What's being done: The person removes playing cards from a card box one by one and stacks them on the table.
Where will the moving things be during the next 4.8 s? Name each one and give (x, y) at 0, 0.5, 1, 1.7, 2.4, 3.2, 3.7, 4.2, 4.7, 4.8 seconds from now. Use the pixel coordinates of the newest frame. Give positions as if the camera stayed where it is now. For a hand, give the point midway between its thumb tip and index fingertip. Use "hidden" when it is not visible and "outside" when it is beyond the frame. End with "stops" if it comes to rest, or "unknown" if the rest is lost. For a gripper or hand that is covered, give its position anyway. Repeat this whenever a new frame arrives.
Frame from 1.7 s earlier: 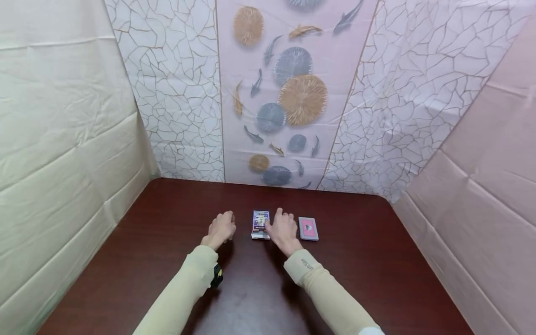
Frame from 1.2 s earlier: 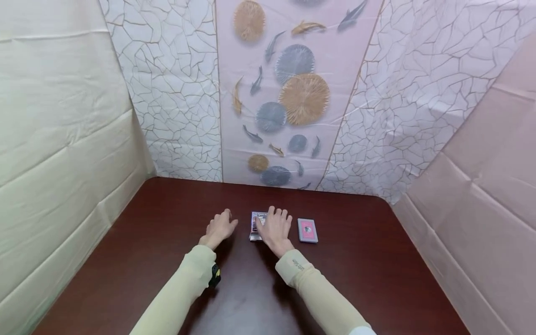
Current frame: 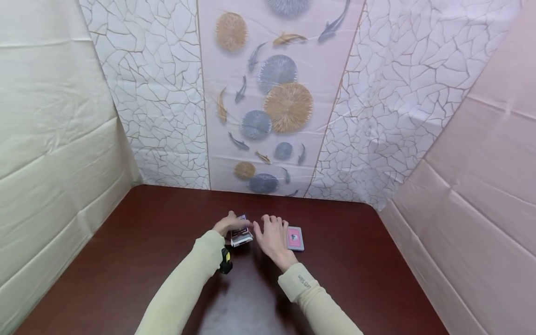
purple playing card box: (241, 232) (234, 225) (235, 220) (236, 213) (234, 214) (230, 214) (229, 215) (229, 220) stops
pink-backed playing card: hidden hidden hidden hidden hidden (232, 225) (235, 227) (271, 223) (289, 224) (289, 225)
right hand: (264, 220) (255, 216) (240, 224) (240, 221) (240, 221) (238, 228) (242, 233) (274, 228) (293, 228) (293, 229)

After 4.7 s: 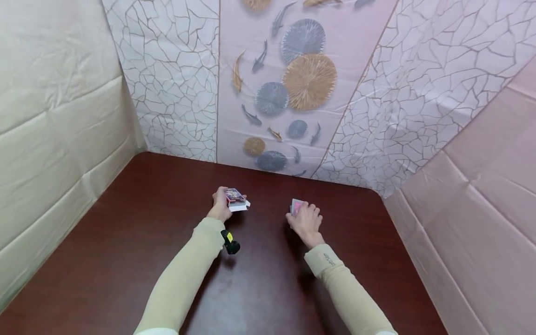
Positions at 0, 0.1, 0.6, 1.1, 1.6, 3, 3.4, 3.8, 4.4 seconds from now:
purple playing card box: (236, 198) (236, 198) (237, 200) (238, 200) (240, 198) (247, 193) (245, 193) (242, 194) (241, 194)
pink-backed playing card: (298, 207) (298, 208) (297, 211) (297, 212) (296, 213) (302, 218) stops
left hand: (230, 190) (231, 189) (236, 191) (237, 192) (241, 190) (247, 187) (242, 188) (239, 188) (235, 189)
right hand: (301, 211) (301, 212) (303, 214) (302, 216) (301, 213) (251, 202) (250, 201) (249, 206) (259, 213)

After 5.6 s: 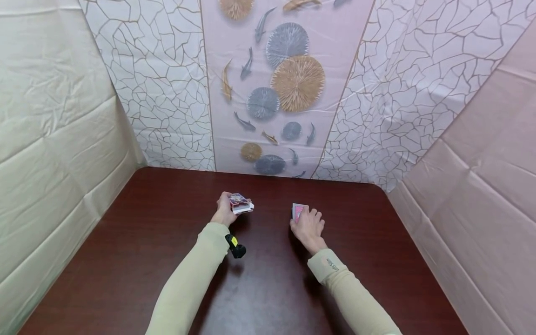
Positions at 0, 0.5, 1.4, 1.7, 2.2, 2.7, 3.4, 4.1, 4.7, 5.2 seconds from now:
pink-backed playing card: hidden hidden hidden hidden hidden hidden (244, 208) (246, 214) (278, 209) (300, 209)
left hand: (238, 195) (241, 195) (243, 194) (244, 194) (246, 191) (245, 191) (236, 192) (231, 193) stops
right hand: (304, 215) (305, 216) (303, 216) (279, 204) (250, 205) (249, 205) (249, 210) (254, 218) (283, 215) (302, 214)

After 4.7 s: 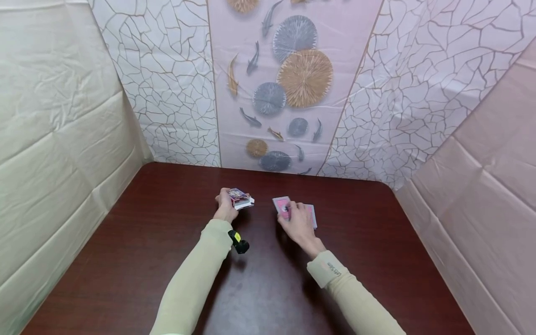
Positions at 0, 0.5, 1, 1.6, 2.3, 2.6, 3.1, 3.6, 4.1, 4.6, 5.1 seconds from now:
purple playing card box: (240, 198) (241, 198) (241, 198) (242, 197) (246, 196) stops
pink-backed playing card: (283, 207) (305, 207) (306, 210) (305, 211) (306, 214) stops
left hand: (231, 192) (234, 191) (234, 190) (236, 189) (241, 187) (246, 186) (253, 186) (254, 186) (250, 187) (246, 187) (246, 189)
right hand: (288, 213) (308, 212) (309, 213) (308, 214) (295, 204) (266, 202) (257, 201) (255, 202) (256, 204) (259, 209) (258, 209)

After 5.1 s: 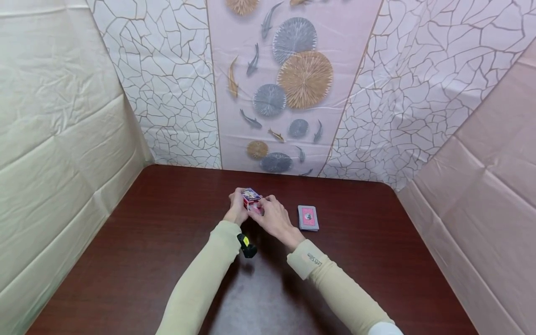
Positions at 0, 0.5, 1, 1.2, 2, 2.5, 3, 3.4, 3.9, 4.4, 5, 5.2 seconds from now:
pink-backed playing card: (255, 208) (261, 214) (293, 203) (305, 204) (303, 211) (301, 212) (308, 217) stops
pink-backed playing card: hidden hidden hidden hidden hidden hidden hidden hidden hidden (252, 207) (258, 214) (274, 214)
right hand: (259, 210) (267, 214) (299, 207) (310, 206) (310, 213) (309, 214) (283, 201) (257, 204) (252, 206) (256, 209) (266, 217) (281, 218)

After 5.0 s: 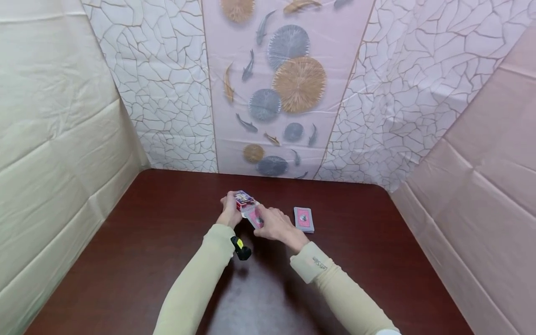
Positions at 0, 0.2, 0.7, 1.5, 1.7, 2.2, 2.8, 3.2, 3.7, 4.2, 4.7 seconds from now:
pink-backed playing card: (255, 216) (271, 216) (306, 206) (303, 213) (302, 213) (302, 213) (300, 214) (300, 213) (301, 216) stops
left hand: (238, 193) (240, 194) (242, 193) (241, 193) (241, 193) (243, 193) (244, 193) (242, 193) (242, 192) (250, 191) (251, 192)
right hand: (262, 219) (277, 220) (309, 209) (307, 215) (307, 216) (305, 216) (305, 217) (305, 216) (290, 206) (254, 206) (252, 208)

